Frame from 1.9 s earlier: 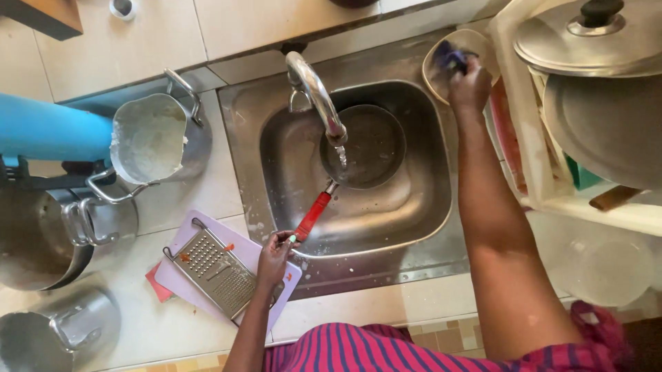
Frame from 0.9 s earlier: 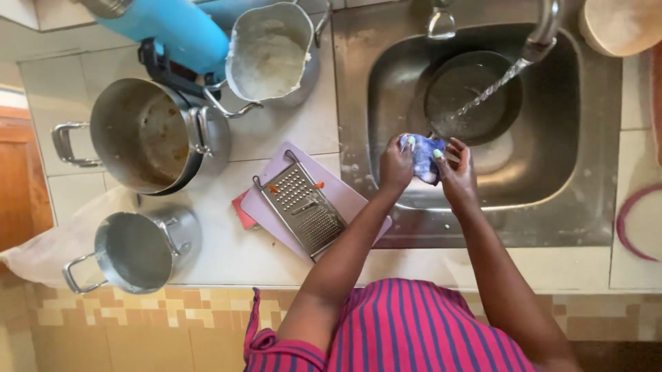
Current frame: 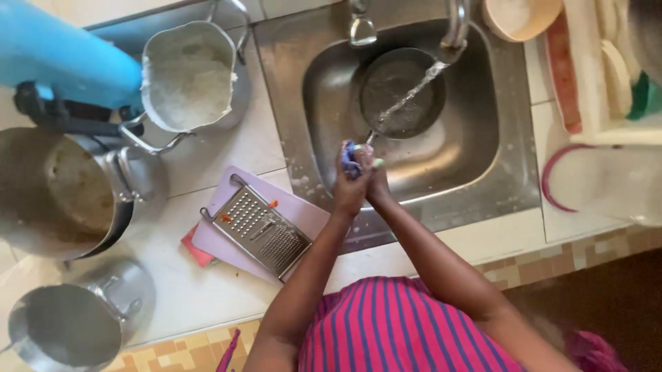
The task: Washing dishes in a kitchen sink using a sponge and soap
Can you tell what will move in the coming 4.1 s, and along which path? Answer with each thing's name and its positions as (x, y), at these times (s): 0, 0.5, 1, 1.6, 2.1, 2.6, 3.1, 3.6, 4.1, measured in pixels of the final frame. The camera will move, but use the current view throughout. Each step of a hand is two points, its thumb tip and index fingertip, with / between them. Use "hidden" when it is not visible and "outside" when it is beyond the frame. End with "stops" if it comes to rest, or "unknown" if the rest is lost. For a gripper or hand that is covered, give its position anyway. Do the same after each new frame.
metal saucepan with red handle: (401, 94) (398, 104) (400, 108) (365, 143) (350, 140) (353, 152) (350, 144) (350, 120) (357, 107)
blue scrubbing cloth: (352, 159) (364, 147) (372, 121) (360, 105) (333, 106) (317, 124) (302, 140) (346, 170) (339, 176)
left hand: (377, 160)/(349, 141) (368, 133)/(368, 137) (368, 107)/(369, 110) (361, 134)/(358, 103) (339, 107)/(352, 94) (369, 102)/(359, 114) (302, 102)/(322, 104) (316, 139)/(309, 151) (308, 159)/(328, 138)
right hand: (356, 155)/(352, 149) (362, 152)/(372, 149) (372, 146)/(377, 140) (375, 183)/(371, 177) (370, 183)/(365, 179) (383, 198)/(373, 190) (389, 187)/(397, 195) (364, 184)/(356, 178) (375, 181)/(362, 171)

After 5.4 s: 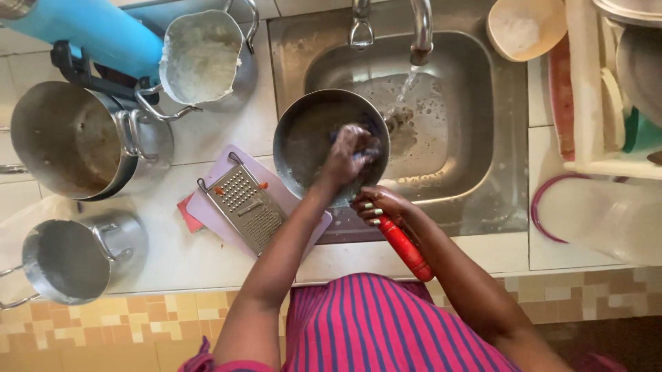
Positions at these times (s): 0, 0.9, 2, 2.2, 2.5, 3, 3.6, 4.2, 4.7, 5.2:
metal saucepan with red handle: (331, 146) (334, 136) (355, 125) (367, 117) (394, 120) (427, 128) (427, 136) (399, 139) (415, 136) (418, 154)
blue scrubbing cloth: (360, 143) (351, 106) (333, 105) (362, 156) (379, 165) (387, 168) (376, 162) (421, 181) (409, 193) (404, 146)
left hand: (367, 157)/(366, 135) (362, 125)/(359, 108) (349, 118)/(336, 111) (379, 159)/(362, 149) (383, 168)/(387, 157) (389, 170)/(402, 158) (382, 165)/(387, 161) (417, 194)/(425, 176) (400, 213)/(413, 191) (400, 173)/(409, 143)
right hand: (356, 200)/(372, 200) (353, 187)/(371, 195) (366, 177)/(369, 182) (371, 163)/(370, 173) (403, 158)/(388, 174) (433, 164)/(416, 191) (444, 170)/(424, 194) (468, 140)/(474, 147) (480, 141)/(485, 150) (490, 156)/(490, 169)

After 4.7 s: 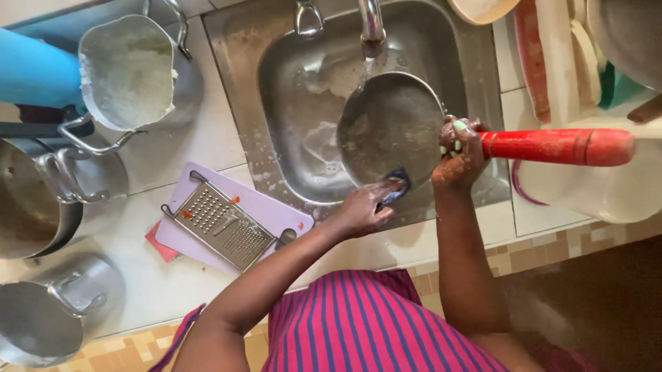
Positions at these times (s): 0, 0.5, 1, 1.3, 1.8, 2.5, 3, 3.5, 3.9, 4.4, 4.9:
metal saucepan with red handle: (393, 130) (399, 150) (390, 150) (379, 145) (367, 138) (361, 145) (368, 159) (396, 95) (381, 122) (369, 134) (368, 125)
blue scrubbing cloth: (395, 185) (383, 137) (384, 125) (408, 148) (412, 150) (421, 143) (403, 107) (365, 139) (369, 136) (397, 113) (399, 147)
left hand: (389, 207)/(399, 182) (383, 166)/(388, 133) (390, 126)/(380, 111) (409, 140)/(403, 144) (406, 161)/(409, 142) (407, 138)/(418, 126) (391, 117)/(400, 96) (357, 134)/(354, 150) (368, 140)/(361, 111) (395, 130)/(409, 115) (401, 137)/(384, 123)
right hand: (462, 128)/(468, 137) (474, 143)/(476, 158) (468, 148)/(468, 168) (454, 151)/(455, 165) (457, 133)/(450, 152) (458, 139)/(456, 155) (448, 139)/(451, 149) (462, 93)/(467, 107) (459, 124)/(460, 139) (454, 132)/(454, 147) (451, 123)/(450, 139)

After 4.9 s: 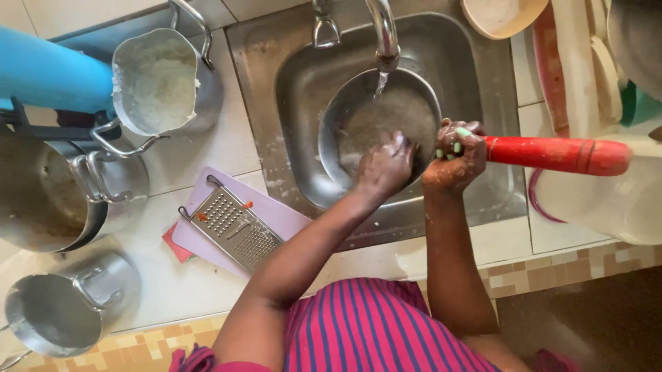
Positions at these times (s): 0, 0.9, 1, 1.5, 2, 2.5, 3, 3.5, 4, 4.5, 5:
metal saucepan with red handle: (380, 131) (387, 130) (401, 118) (383, 136) (380, 137) (376, 134) (385, 128) (365, 132) (392, 125) (379, 121) (364, 116)
blue scrubbing cloth: (410, 153) (361, 120) (370, 141) (362, 119) (375, 137) (368, 107) (427, 163) (416, 130) (363, 148) (368, 106) (404, 117)
left hand: (412, 144)/(395, 130) (368, 125)/(361, 113) (374, 148)/(369, 137) (358, 126)/(369, 112) (371, 146)/(384, 135) (366, 119)/(377, 98) (420, 159)/(429, 151) (406, 140)/(417, 123) (367, 158)/(366, 144) (364, 114)/(375, 97) (400, 128)/(410, 110)
right hand: (463, 131)/(462, 147) (469, 126)/(469, 143) (480, 123)/(479, 139) (469, 137)/(468, 154) (468, 136)/(466, 152) (463, 134)/(462, 150) (473, 125)/(470, 141) (464, 132)/(460, 149) (489, 127)/(483, 145) (479, 117)/(474, 135) (459, 106)/(453, 121)

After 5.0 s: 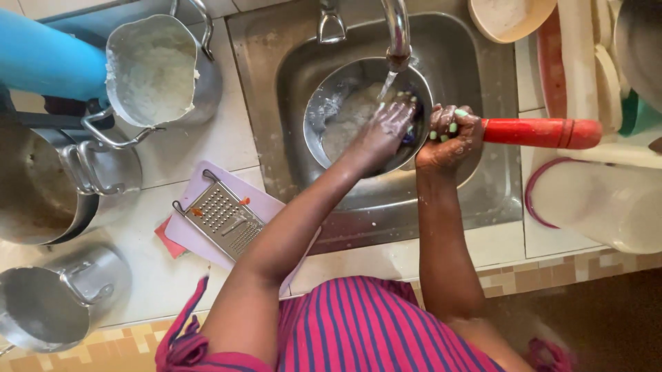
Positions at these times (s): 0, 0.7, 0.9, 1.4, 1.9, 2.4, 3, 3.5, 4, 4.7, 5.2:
metal saucepan with red handle: (368, 117) (358, 119) (369, 127) (370, 84) (370, 95) (376, 116) (375, 108) (378, 100) (377, 105) (379, 109) (372, 106)
blue scrubbing cloth: (408, 119) (387, 146) (363, 105) (380, 99) (386, 100) (327, 74) (360, 97) (366, 148) (371, 144) (378, 139) (411, 134)
left hand: (404, 130)/(414, 112) (389, 155)/(402, 133) (378, 116)/(376, 109) (402, 133)/(405, 110) (388, 124)/(400, 106) (327, 64)/(339, 62) (367, 100)/(344, 71) (355, 96)/(362, 109) (330, 139)/(327, 125) (391, 160)/(391, 144) (408, 139)/(417, 121)
right hand: (465, 110)/(458, 126) (435, 93)/(435, 106) (397, 92)/(405, 95) (415, 96)/(400, 95) (417, 112)/(400, 106) (433, 140)/(425, 133) (403, 129)/(400, 124) (373, 142)/(375, 137) (416, 161)/(416, 141) (416, 138)/(407, 124) (431, 138)/(415, 140)

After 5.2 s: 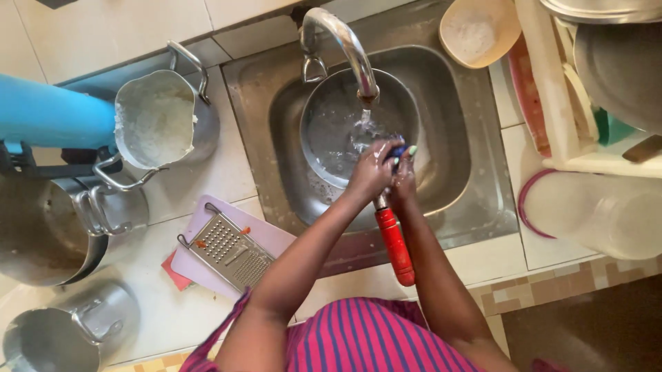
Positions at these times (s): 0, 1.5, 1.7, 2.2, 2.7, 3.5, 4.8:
metal saucepan with red handle: (360, 128) (365, 146) (356, 141) (369, 149) (347, 138) (365, 127) (343, 142)
blue scrubbing cloth: (397, 153) (353, 172) (373, 166) (372, 156) (371, 143) (316, 120) (249, 169)
left hand: (395, 158)/(402, 140) (351, 178)/(349, 165) (379, 200)/(389, 164) (364, 166)/(365, 152) (384, 160)/(387, 141) (312, 124)/(305, 111) (399, 129)/(374, 104)
right hand: (419, 155)/(405, 158) (413, 147)/(411, 142) (390, 154)/(400, 137) (372, 163)/(375, 149) (396, 109)/(378, 124) (415, 141)/(403, 134) (338, 120)/(342, 119)

